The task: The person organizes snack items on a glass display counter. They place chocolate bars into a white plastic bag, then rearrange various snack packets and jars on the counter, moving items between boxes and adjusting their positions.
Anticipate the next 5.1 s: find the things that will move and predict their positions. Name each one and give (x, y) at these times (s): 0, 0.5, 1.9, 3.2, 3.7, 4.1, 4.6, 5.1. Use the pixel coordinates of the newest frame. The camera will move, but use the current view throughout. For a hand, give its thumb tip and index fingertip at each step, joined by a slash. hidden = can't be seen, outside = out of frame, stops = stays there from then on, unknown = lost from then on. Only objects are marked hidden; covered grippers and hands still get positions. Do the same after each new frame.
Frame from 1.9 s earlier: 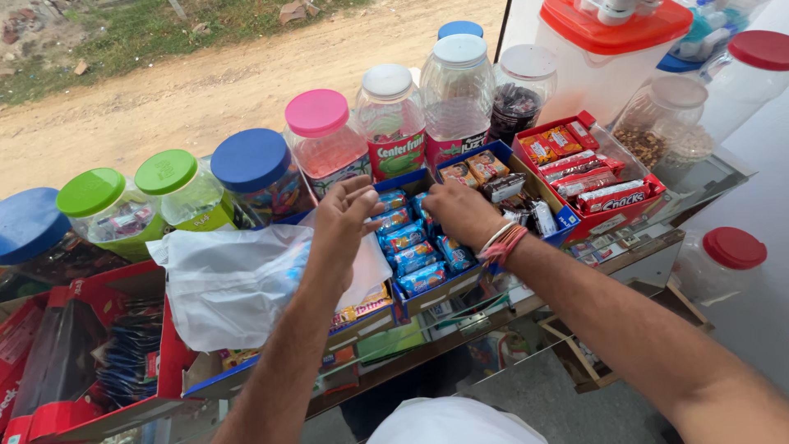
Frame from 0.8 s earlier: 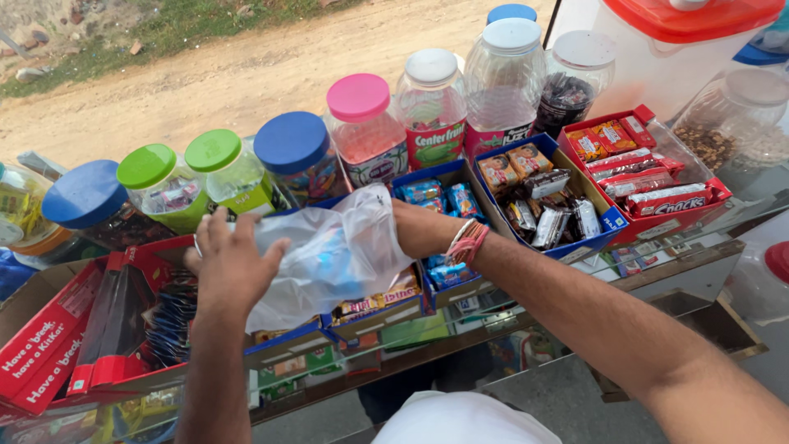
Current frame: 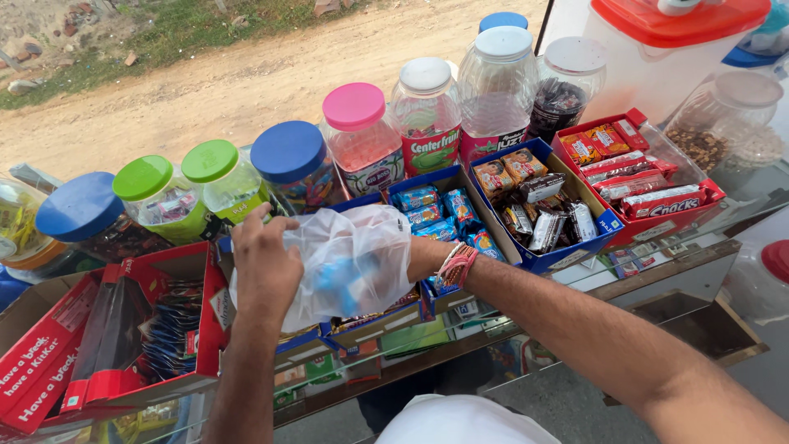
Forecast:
white translucent plastic bag: (328, 265) (314, 252) (262, 272) stops
blue biscuit packet: (335, 271) (351, 236) (412, 195) (419, 205) (411, 199) (424, 204) (438, 216) (445, 230)
blue biscuit packet: (348, 289) (365, 251) (481, 233) (485, 223) (484, 225) (457, 251) stops
left hand: (290, 250)/(294, 224) (260, 236)/(261, 209) (419, 208)/(410, 185) (425, 201)/(412, 192) (420, 210)/(399, 191) (429, 211)/(411, 192) (437, 229)/(420, 205) (435, 238)/(429, 227)
right hand: (373, 294)/(356, 272) (371, 267)/(353, 236) (473, 251)/(465, 213) (477, 235)/(481, 217) (477, 234)/(502, 218) (470, 257)/(465, 239) (472, 251)/(468, 239) (467, 229)/(461, 219)

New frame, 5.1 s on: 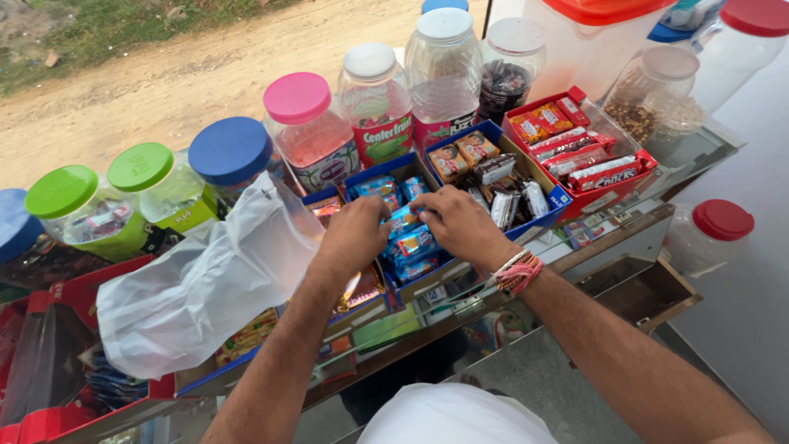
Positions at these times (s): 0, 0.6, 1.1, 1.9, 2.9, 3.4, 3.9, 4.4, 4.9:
white translucent plastic bag: (210, 286) (211, 275) (187, 226) (129, 301) (438, 379) (449, 360) (547, 386) (577, 390) outside
left hand: (392, 227)/(386, 216) (140, 270)/(114, 248) (64, 298)/(55, 284) outside (306, 344)/(303, 337) (328, 287)/(320, 273) (466, 308)/(475, 249) (496, 325)/(527, 290) (574, 420)/(572, 403)
right hand: (423, 215)/(416, 205) (277, 241)/(283, 204) (240, 162)/(231, 146) (328, 279)/(330, 270) (574, 347)/(555, 342) (641, 370)/(667, 364) outside outside outside

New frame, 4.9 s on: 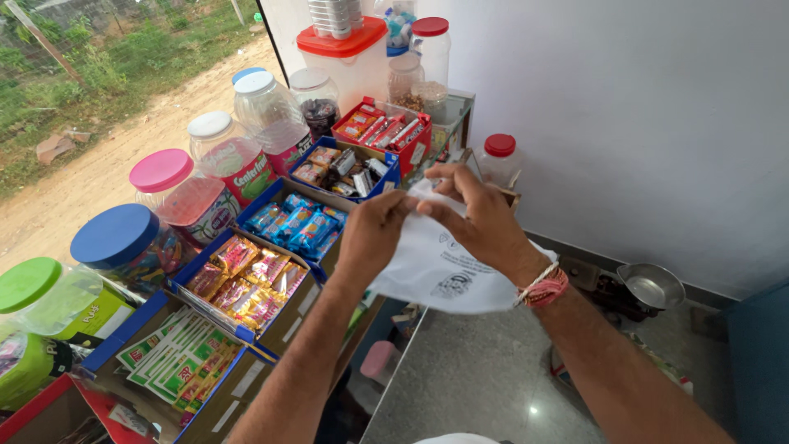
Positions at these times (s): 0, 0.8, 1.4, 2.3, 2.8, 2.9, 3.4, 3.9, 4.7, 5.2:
white translucent plastic bag: (438, 265) (448, 288) (426, 268) (406, 243) (445, 204) (448, 207) (455, 203) (436, 217) (444, 245) (453, 274)
left hand: (410, 202)/(410, 201) (406, 202)/(397, 205) (333, 191)/(326, 193) (295, 193)/(295, 202) (356, 221)/(345, 211) (361, 216)/(354, 212) (359, 207)/(361, 222) (414, 199)/(405, 195) (403, 228)/(405, 225) (429, 263)/(429, 242)
right hand: (427, 206)/(439, 184) (432, 222)/(439, 226) (479, 247)/(499, 250) (522, 215)/(501, 222) (524, 209)/(515, 213) (527, 207)/(519, 211) (545, 210)/(537, 225) (464, 237)/(474, 210) (486, 226)/(484, 226) (479, 250)/(475, 232)

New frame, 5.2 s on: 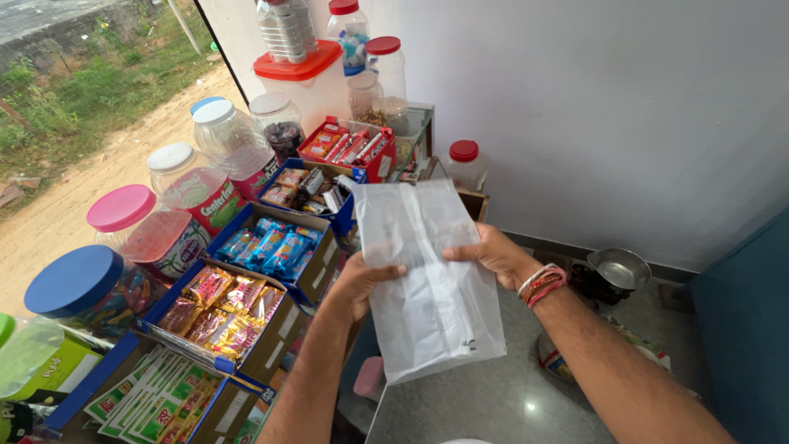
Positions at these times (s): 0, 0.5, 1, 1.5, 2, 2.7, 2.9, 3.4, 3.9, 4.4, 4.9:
white translucent plastic bag: (427, 277) (425, 250) (422, 264) (429, 260) (429, 233) (478, 213) (471, 230) (463, 229) (473, 267) (742, 347) outside
left hand: (402, 270)/(401, 250) (357, 236)/(364, 233) (385, 251)/(381, 231) (394, 267)/(397, 250) (375, 258)/(378, 245) (425, 246)/(417, 237) (416, 243)/(425, 243) (430, 261)/(432, 246) (424, 249)/(441, 247) (649, 303)/(617, 266) outside
right hand: (447, 251)/(443, 235) (476, 230)/(470, 228) (485, 207)/(458, 214) (465, 237)/(462, 231) (477, 246)/(473, 234) (478, 229)/(472, 220) (479, 244)/(470, 233) (481, 252)/(474, 241) (525, 295)/(514, 285) outside outside

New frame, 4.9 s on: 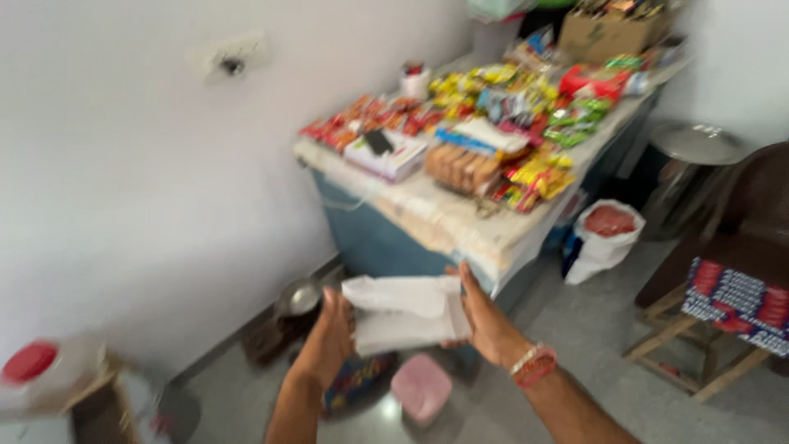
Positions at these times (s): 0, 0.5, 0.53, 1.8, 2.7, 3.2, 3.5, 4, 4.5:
white translucent plastic bag: (404, 312) (463, 189) (467, 180) (558, 42) (540, 46) outside outside hidden hidden
left hand: (331, 292)/(365, 285) (435, 181)/(432, 184) (439, 175)/(435, 178) (507, 58)/(504, 56) (530, 60)/(512, 71) (529, 51)/(516, 32) (521, 58)/(512, 31) (502, 134)/(485, 95) (446, 243)/(412, 200)
right hand: (469, 265)/(443, 269) (516, 189)/(505, 192) (519, 182)/(509, 186) (575, 68)/(572, 67) (548, 46)/(556, 60) (535, 31)/(529, 21) (532, 39)/(525, 18) (508, 120)/(492, 88) (448, 229)/(411, 186)

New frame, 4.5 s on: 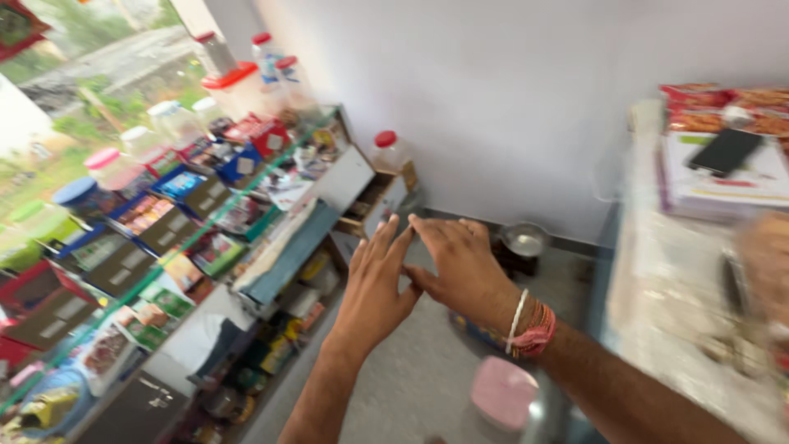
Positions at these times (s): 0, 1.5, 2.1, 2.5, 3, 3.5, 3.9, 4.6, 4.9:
brown and silver snack packet: hidden (225, 165) (225, 165) (225, 165) (226, 161) (227, 158) (216, 153) (216, 138) (217, 143)
left hand: (415, 283)/(407, 226) (145, 212)/(132, 194) (118, 216)/(110, 208) (128, 206)/(121, 197) (168, 171)/(165, 162) (220, 162)/(218, 155) (211, 155)/(212, 154) (205, 165)/(205, 160) (214, 171)/(220, 172)
right hand: (408, 271)/(415, 216) (141, 208)/(138, 190) (158, 185)/(153, 173) (136, 202)/(129, 191) (191, 160)/(192, 151) (213, 177)/(224, 165) (212, 158)/(219, 143) (211, 143)/(218, 132) (214, 145)/(218, 136)

